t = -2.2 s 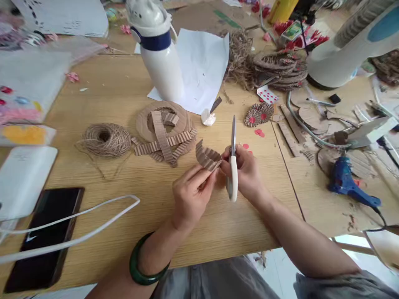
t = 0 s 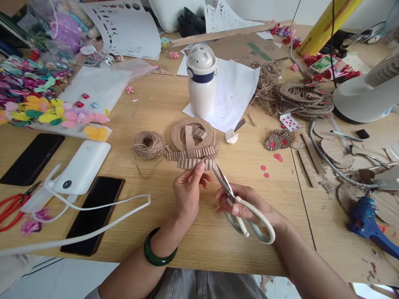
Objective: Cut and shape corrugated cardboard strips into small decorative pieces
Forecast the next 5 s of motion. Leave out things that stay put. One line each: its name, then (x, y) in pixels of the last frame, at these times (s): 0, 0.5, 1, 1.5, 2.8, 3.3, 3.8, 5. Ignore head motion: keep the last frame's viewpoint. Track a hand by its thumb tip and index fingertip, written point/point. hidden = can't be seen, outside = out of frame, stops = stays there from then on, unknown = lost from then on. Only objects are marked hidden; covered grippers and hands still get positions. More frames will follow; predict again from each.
white-handled scissors: (236, 202) (236, 200) (243, 190) (247, 183) stops
short corrugated cardboard strip: (197, 164) (203, 165) (204, 167) (212, 173) (214, 174) (215, 175) (215, 175) (224, 179)
left hand: (204, 163)/(206, 175) (207, 165)/(210, 178) (210, 166)/(211, 180) (223, 176)/(221, 180) (225, 178)/(224, 182) (227, 180)/(224, 183) (225, 180)/(221, 183) (224, 177)/(224, 184)
right hand: (230, 210)/(217, 203) (230, 205)/(218, 201) (230, 194)/(226, 185) (231, 181)/(232, 176) (231, 180)/(234, 177) (230, 180)/(236, 175) (229, 181)/(236, 176) (232, 184)/(236, 178)

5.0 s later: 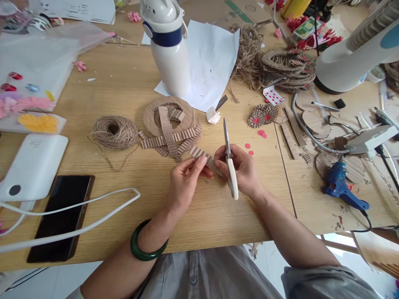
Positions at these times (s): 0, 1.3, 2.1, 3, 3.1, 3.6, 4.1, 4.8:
white-handled scissors: (230, 160) (216, 179) (227, 166) (226, 163) (226, 163) (227, 164) (235, 172) (230, 163)
short corrugated cardboard strip: (206, 159) (190, 149) (194, 153) (203, 159) (204, 160) (205, 162) (203, 158) (204, 158)
left hand: (206, 157)/(208, 166) (189, 147)/(192, 155) (199, 153)/(200, 160) (208, 162)/(209, 165) (209, 163)/(211, 164) (209, 165)/(213, 165) (204, 158)/(203, 166) (196, 151)/(202, 162)
right hand: (213, 163)/(218, 158) (207, 189)/(202, 185) (213, 169)/(205, 159) (209, 163)/(213, 165) (209, 163)/(214, 166) (208, 162)/(217, 167) (218, 175)/(220, 173) (212, 164)/(221, 161)

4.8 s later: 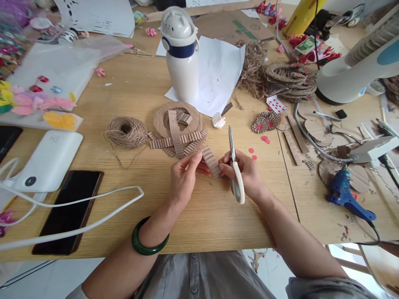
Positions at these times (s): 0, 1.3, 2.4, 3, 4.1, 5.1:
white-handled scissors: (235, 164) (242, 161) (241, 158) (231, 164) (248, 195) (222, 240)
short corrugated cardboard strip: (209, 159) (216, 169) (211, 178) (204, 168) (209, 170) (204, 194)
left hand: (202, 152)/(208, 163) (216, 166)/(218, 172) (216, 164)/(216, 169) (205, 155)/(204, 161) (211, 161)/(209, 170) (206, 193)/(201, 206)
right hand: (217, 165)/(226, 163) (225, 160)/(229, 155) (225, 157)/(228, 154) (217, 167)/(220, 162) (236, 196)/(230, 181) (201, 250)/(203, 232)

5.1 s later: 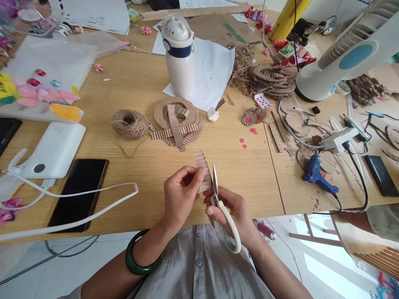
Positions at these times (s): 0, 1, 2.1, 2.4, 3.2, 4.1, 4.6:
short corrugated cardboard strip: (203, 171) (200, 172) (200, 178) (200, 179) (200, 181) (202, 180) (202, 178)
right hand: (203, 210)/(204, 201) (205, 203)/(207, 195) (198, 207)/(205, 209) (197, 206)/(205, 209) (197, 205)/(205, 210) (199, 204)/(208, 209) (199, 210)/(208, 210)

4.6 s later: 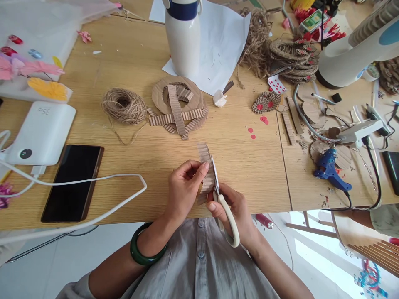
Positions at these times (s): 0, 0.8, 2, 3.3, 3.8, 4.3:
white-handled scissors: (220, 196) (220, 196) (220, 194) (226, 189) (228, 183) (223, 186)
short corrugated cardboard strip: (208, 170) (209, 172) (209, 171) (211, 168) (213, 166) (207, 179)
left hand: (208, 163)/(205, 174) (210, 163)/(206, 174) (210, 164)/(206, 176) (211, 164)/(217, 172) (213, 165)/(218, 173) (211, 161)/(209, 167)
right hand: (204, 206)/(213, 205) (204, 200)/(213, 205) (203, 203)/(213, 200) (213, 186)/(213, 184) (216, 177)/(214, 179) (210, 184)/(214, 190)

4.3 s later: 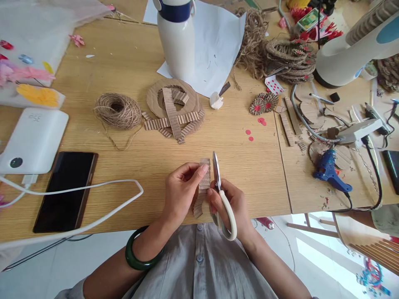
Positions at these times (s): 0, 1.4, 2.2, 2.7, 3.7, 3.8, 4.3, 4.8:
white-handled scissors: (220, 192) (214, 200) (222, 194) (219, 182) (227, 188) (225, 189) stops
short corrugated cardboard strip: (203, 184) (203, 183) (200, 184) (201, 179) (212, 167) stops
left hand: (207, 166)/(205, 172) (203, 167)/(200, 179) (200, 164)/(199, 175) (195, 153)/(197, 165) (212, 154)/(208, 162) stops
right hand: (207, 190)/(211, 195) (194, 206)/(203, 203) (205, 193)/(209, 193) (203, 183)/(207, 181) (212, 198)/(217, 194) (211, 199)/(217, 196) (209, 196)/(218, 200) (206, 197)/(217, 200)

